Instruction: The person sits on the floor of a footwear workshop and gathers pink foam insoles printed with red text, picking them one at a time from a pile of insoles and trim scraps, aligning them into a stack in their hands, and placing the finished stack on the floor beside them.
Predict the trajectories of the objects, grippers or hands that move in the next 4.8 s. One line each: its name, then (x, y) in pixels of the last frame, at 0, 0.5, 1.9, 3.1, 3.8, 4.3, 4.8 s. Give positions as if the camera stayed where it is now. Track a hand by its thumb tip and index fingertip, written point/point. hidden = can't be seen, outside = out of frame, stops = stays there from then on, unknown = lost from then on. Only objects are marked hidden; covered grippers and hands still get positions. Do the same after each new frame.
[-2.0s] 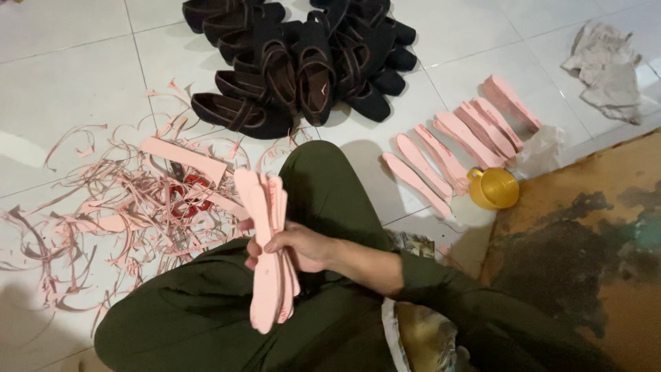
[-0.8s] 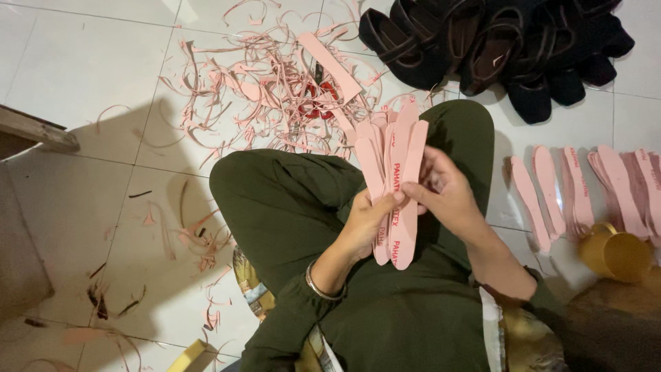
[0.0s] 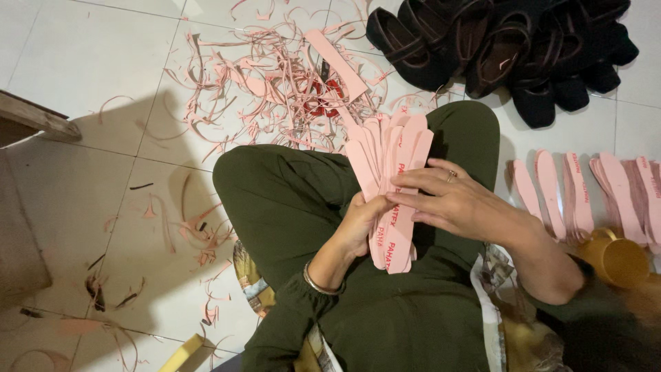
stack of pink foam insoles: (390, 191) (379, 184) (370, 182) (365, 179) (372, 181) stops
smaller stack of pink foam insoles: hidden (465, 159) (445, 174) (415, 192) (422, 177) (439, 180) (427, 186)
left hand: (389, 200)/(401, 193) (389, 193)/(399, 182) (402, 204)/(395, 185) (394, 192)/(395, 182) (397, 202)/(400, 194) (380, 199)/(394, 185) (391, 196)/(388, 181)
right hand: (417, 222)/(391, 197) (442, 177)/(431, 158) (434, 167)/(432, 157) (411, 192)/(405, 183) (418, 178)/(411, 167) (434, 183)/(420, 162) (420, 187)/(408, 165)

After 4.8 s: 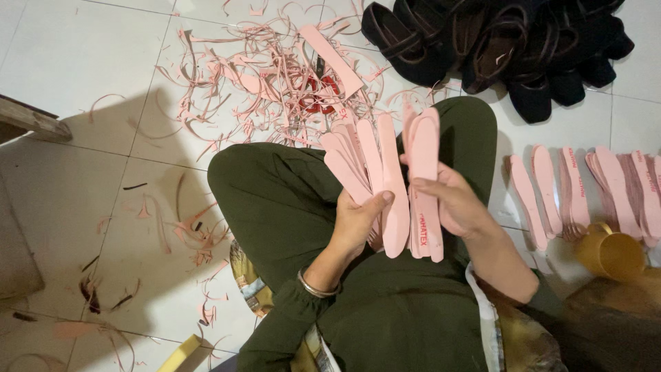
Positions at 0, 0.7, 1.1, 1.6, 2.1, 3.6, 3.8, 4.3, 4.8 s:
stack of pink foam insoles: (370, 181) (364, 184) (373, 177) (382, 176) (388, 182) (374, 188) (377, 186) (368, 179) (367, 177)
smaller stack of pink foam insoles: (424, 184) (460, 189) (464, 185) (468, 172) stops
left hand: (388, 193)/(385, 179) (370, 185)/(376, 182) (386, 182)/(388, 173) (398, 195)/(404, 182) (405, 197)/(404, 181) (392, 193)/(389, 179) (392, 192)/(390, 176) (390, 192)/(389, 177) (388, 196)/(384, 178)
right hand: (417, 184)/(405, 162) (468, 201)/(436, 199) (471, 193)/(449, 187) (433, 189)/(435, 168) (424, 204)/(418, 181) (443, 203)/(435, 204) (426, 197)/(410, 186) (392, 214)/(394, 168) (394, 211)/(392, 171)

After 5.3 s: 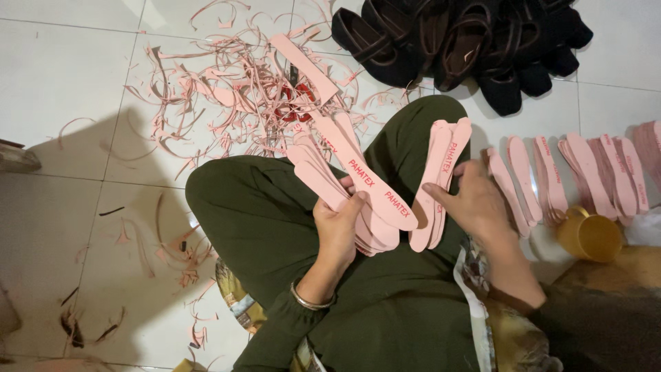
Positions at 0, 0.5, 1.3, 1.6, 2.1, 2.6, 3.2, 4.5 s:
stack of pink foam insoles: (349, 188) (348, 187) (343, 187) (349, 188) (350, 199) (346, 189) (386, 177) (378, 191)
smaller stack of pink foam insoles: (438, 184) (462, 160) (386, 192) (391, 189) (450, 153) (462, 163) (423, 185) (480, 179)
left hand: (361, 193)/(354, 180) (360, 194)/(353, 181) (373, 196)/(372, 181) (379, 198)/(380, 185) (371, 193)/(369, 185) (374, 190)/(371, 179) (411, 199)/(410, 180) (390, 207)/(401, 192)
right hand: (430, 188)/(461, 173) (454, 172)/(468, 138) (388, 196)/(373, 181) (389, 194)/(376, 184) (448, 163)/(463, 139) (445, 159)/(453, 146) (416, 168)/(435, 139) (467, 178)/(460, 154)

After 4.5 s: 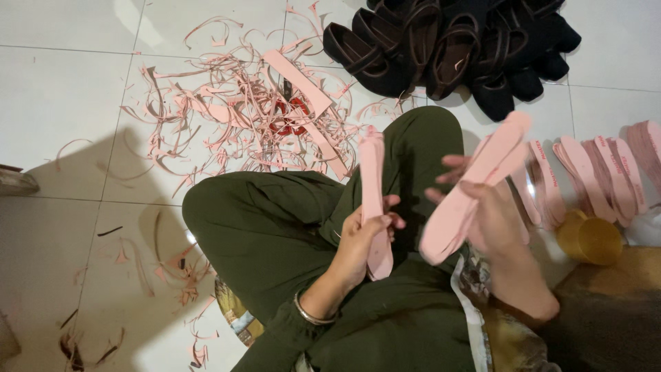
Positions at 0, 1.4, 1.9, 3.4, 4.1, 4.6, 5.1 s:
stack of pink foam insoles: (375, 202) (376, 209) (486, 232) (353, 223) (301, 195) (221, 174) (234, 173)
left hand: (387, 218)/(398, 202) (393, 228)/(386, 190) (425, 247)/(414, 183) (373, 213)/(354, 213) (329, 190)/(317, 191) (224, 158)/(219, 164) (236, 158)/(232, 160)
right hand: (463, 186)/(455, 162) (385, 207)/(377, 171) (428, 226)/(444, 211) (381, 250)/(371, 221) (349, 243)/(340, 199) (332, 155)/(333, 148) (261, 145)/(239, 135)

